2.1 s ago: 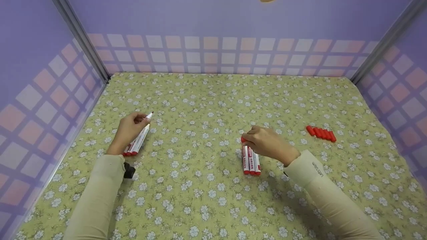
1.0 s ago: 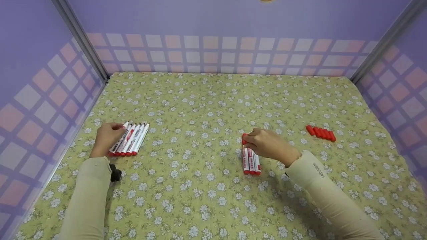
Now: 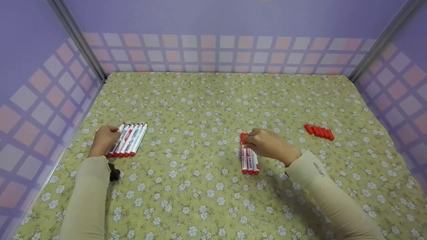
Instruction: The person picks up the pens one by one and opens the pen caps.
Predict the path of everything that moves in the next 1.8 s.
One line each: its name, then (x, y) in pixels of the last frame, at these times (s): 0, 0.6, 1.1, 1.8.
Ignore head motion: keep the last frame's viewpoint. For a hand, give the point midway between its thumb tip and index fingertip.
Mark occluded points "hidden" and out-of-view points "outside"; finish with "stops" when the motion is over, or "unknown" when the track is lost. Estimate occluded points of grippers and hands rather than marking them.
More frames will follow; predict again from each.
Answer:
red pen cap: (244, 141) (244, 141) (248, 140) (264, 125)
left hand: (117, 128) (117, 129) (117, 124) (136, 117)
right hand: (243, 144) (242, 143) (245, 141) (260, 126)

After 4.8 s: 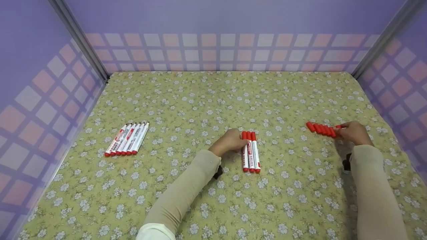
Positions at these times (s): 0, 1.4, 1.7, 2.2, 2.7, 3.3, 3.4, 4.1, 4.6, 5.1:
white marker pen with red end: (245, 155) (243, 154) (243, 154) (242, 153) (237, 149) (238, 133) (238, 133) (231, 133) stops
red pen cap: (244, 135) (244, 134) (243, 135) (244, 135) (244, 131) (249, 128) (250, 128) (250, 133) (249, 136) (248, 138)
left hand: (241, 140) (242, 141) (242, 141) (240, 140) (238, 135) (242, 128) (242, 128) (241, 132) (242, 133) (242, 136)
right hand: (333, 126) (333, 128) (332, 129) (333, 121) (316, 114) (285, 112) (280, 114) (251, 128) (245, 138) (245, 140)

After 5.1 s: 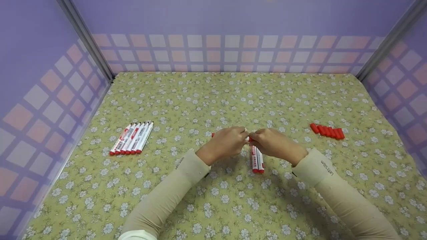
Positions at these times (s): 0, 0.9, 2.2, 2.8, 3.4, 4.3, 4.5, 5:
white marker pen with red end: (232, 136) (235, 138) (230, 134) (209, 126) (181, 120) (145, 123) (138, 123) (125, 126)
left hand: (246, 136) (245, 140) (235, 135) (215, 123) (186, 113) (148, 116) (140, 117) (127, 119)

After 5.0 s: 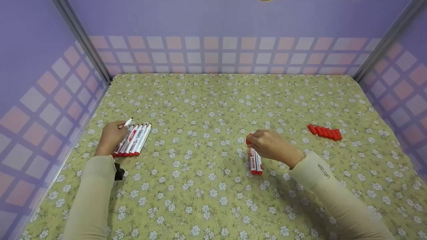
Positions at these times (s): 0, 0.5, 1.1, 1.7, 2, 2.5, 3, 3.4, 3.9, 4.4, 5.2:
white marker pen with red end: (123, 128) (117, 133) (117, 134) (117, 135) (117, 136) (117, 137) (116, 138) (115, 140) stops
red pen cap: (248, 141) (248, 142) (249, 143) (249, 143) (249, 144) (250, 144) (251, 142) (257, 134) (270, 124) (287, 118) (319, 116)
left hand: (125, 122) (120, 125) (119, 128) (118, 130) (118, 130) (118, 130) (117, 126) (125, 121) (146, 118) (173, 120) (215, 126)
right hand: (246, 142) (246, 143) (247, 144) (248, 144) (247, 144) (249, 143) (248, 142) (254, 132) (266, 123) (283, 117) (314, 114)

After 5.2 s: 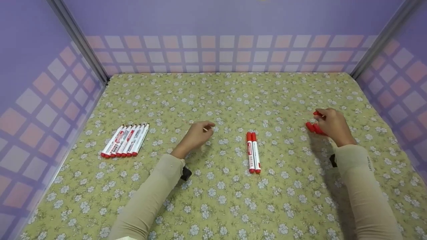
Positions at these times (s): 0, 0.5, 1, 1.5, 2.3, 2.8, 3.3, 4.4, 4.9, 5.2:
red pen cap: (317, 113) (331, 119) (341, 125) (342, 128) (342, 133) stops
left hand: (212, 125) (231, 131) (241, 136) (244, 137) (246, 143) (247, 144) (248, 144) (246, 142) (244, 141) (242, 140)
right hand: (311, 112) (325, 117) (336, 124) (337, 128) (336, 130) (338, 132) (338, 132) (339, 132) (340, 127) (337, 121)

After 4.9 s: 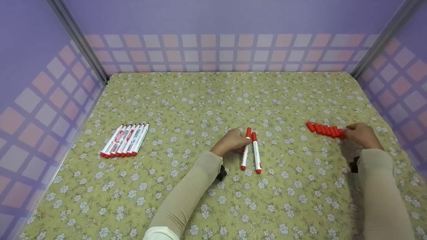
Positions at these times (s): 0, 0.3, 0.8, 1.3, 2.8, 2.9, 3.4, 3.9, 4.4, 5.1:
white marker pen with red end: (246, 151) (244, 151) (237, 137) (236, 133) (232, 137) (232, 137) (231, 137) (229, 138) stops
left hand: (244, 141) (242, 140) (243, 131) (243, 129) (242, 135) (241, 135) (240, 135) (237, 139) (238, 136) (235, 134)
right hand: (340, 127) (338, 121) (322, 114) (289, 113) (244, 137) (243, 137) stops

